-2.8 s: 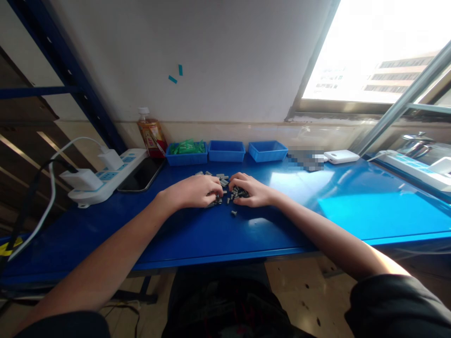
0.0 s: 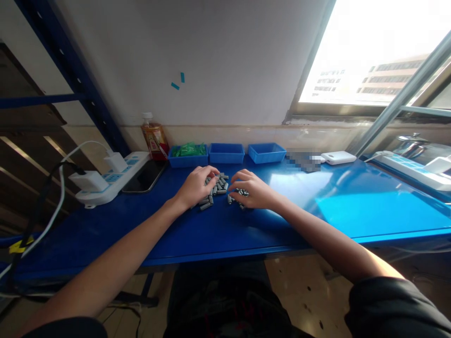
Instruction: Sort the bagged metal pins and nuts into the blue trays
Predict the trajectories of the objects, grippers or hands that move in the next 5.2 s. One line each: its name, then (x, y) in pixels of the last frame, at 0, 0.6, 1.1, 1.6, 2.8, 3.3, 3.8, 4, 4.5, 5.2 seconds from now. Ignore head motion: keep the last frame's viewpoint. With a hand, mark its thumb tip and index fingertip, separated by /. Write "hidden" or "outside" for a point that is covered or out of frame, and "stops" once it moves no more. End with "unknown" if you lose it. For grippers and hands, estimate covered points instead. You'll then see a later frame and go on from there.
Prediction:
left hand: (217, 179)/(219, 176) (223, 181)/(223, 177) (233, 190)/(233, 185) (227, 183)/(227, 186) (229, 195)/(232, 193) (228, 185)/(226, 183) (234, 197)/(239, 194) (232, 196)/(236, 195) (224, 185)/(231, 183) (223, 169)/(222, 175)
right hand: (230, 196)/(228, 195) (223, 193)/(225, 189) (249, 151)/(249, 154) (234, 181)/(232, 175) (239, 185)/(232, 186) (232, 187)/(227, 183) (264, 153)/(269, 144) (259, 165)/(262, 151) (240, 157)/(242, 144) (223, 179)/(222, 172)

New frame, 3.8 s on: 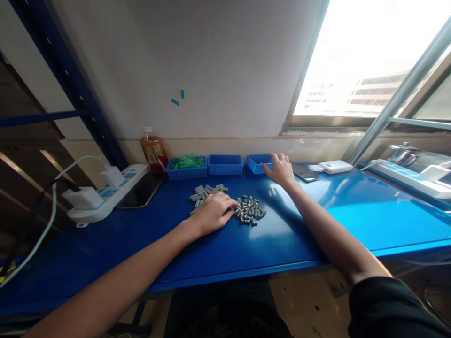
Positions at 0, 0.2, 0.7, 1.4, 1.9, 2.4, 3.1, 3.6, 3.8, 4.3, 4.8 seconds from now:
left hand: (233, 211)/(238, 207) (232, 209)/(235, 208) (223, 198)/(229, 195) (222, 182)/(221, 188) (218, 186)/(216, 180) (209, 172)/(211, 171) (231, 198)/(237, 196) (233, 202)/(235, 202) (235, 192)/(231, 194) (232, 189)/(233, 192) (234, 209)/(238, 207)
right hand: (262, 164)/(267, 155) (258, 175)/(260, 161) (239, 169)/(240, 155) (221, 192)/(220, 185) (243, 162)/(248, 152) (241, 174)/(241, 167) (245, 194)/(240, 193) (253, 164)/(247, 162) (247, 173)/(245, 166) (239, 172)/(241, 172) (246, 177)/(244, 179)

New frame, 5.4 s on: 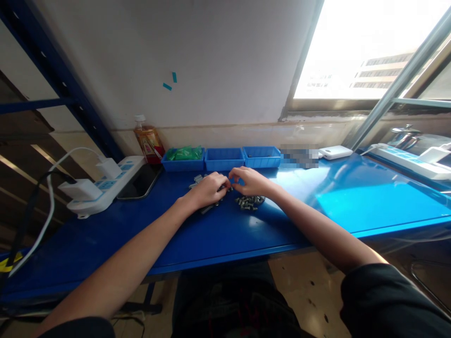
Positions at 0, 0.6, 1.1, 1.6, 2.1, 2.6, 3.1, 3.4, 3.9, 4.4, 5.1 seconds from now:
left hand: (227, 189)/(229, 191) (227, 183)/(225, 178) (236, 191)/(235, 187) (230, 182)/(226, 181) (229, 182)/(227, 180) (224, 193)/(223, 193) (226, 197)/(225, 196) (223, 178)/(223, 182) (225, 173)/(227, 180) (235, 188)/(235, 191) (227, 177)/(222, 177)
right hand: (235, 185)/(229, 180) (231, 187)/(229, 182) (248, 155)/(249, 154) (230, 179)/(228, 174) (245, 155)/(246, 156) (230, 178)/(228, 173) (227, 185)/(224, 181) (227, 183)/(225, 179) (227, 177)/(226, 177) (247, 152)/(248, 152) (228, 182)/(225, 179)

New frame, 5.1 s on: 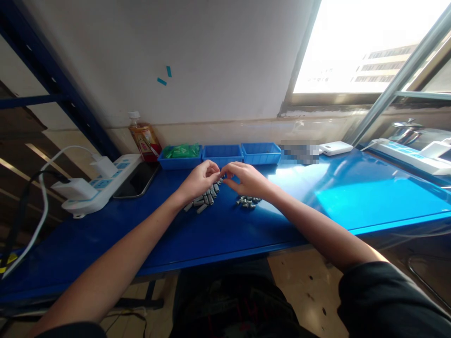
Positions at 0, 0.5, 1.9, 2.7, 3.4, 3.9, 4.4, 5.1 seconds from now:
left hand: (223, 175)/(219, 175) (224, 172)/(224, 170) (230, 186)/(231, 184) (223, 168)/(227, 178) (227, 183)/(225, 181) (224, 171)/(222, 170) (239, 195)/(239, 196) (222, 166)/(220, 172)
right hand: (225, 180)/(222, 176) (228, 172)/(228, 172) (256, 139)/(258, 141) (227, 170)/(227, 171) (230, 176)/(227, 172) (228, 172)/(229, 172) (244, 155)/(247, 159) (223, 170)/(228, 173)

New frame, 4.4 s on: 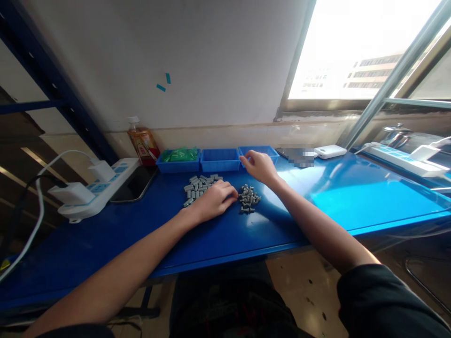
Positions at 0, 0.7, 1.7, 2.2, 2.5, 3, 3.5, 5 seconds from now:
left hand: (237, 198)/(237, 199) (220, 169)/(218, 176) (219, 177)/(215, 174) (240, 206)/(242, 197) (232, 201)/(234, 203) (240, 201)/(240, 199) (241, 209)/(246, 204) (245, 211)/(249, 213)
right hand: (241, 159)/(245, 163) (221, 174)/(226, 176) (224, 182)/(221, 179) (263, 148)/(265, 146) (237, 167)/(238, 162) (231, 177)/(228, 178) (231, 182)/(227, 183) (239, 168)/(239, 162)

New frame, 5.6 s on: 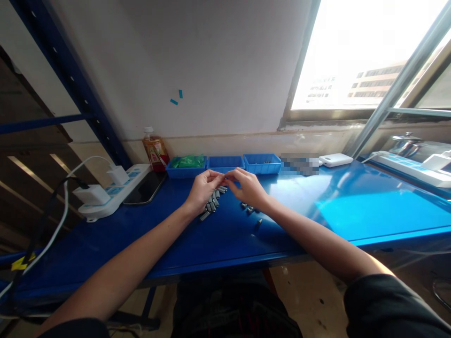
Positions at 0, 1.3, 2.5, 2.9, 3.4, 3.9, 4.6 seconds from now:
left hand: (227, 174)/(223, 179) (225, 172)/(222, 173) (243, 209)/(247, 211) (230, 184)/(225, 180) (232, 179)/(226, 177) (242, 207)/(249, 203) (224, 182)/(223, 179)
right hand: (228, 181)/(224, 178) (227, 181)/(226, 177) (236, 179)/(238, 177) (233, 184)/(227, 180) (231, 180)/(229, 181) (267, 154)/(271, 150) (230, 189)/(225, 181)

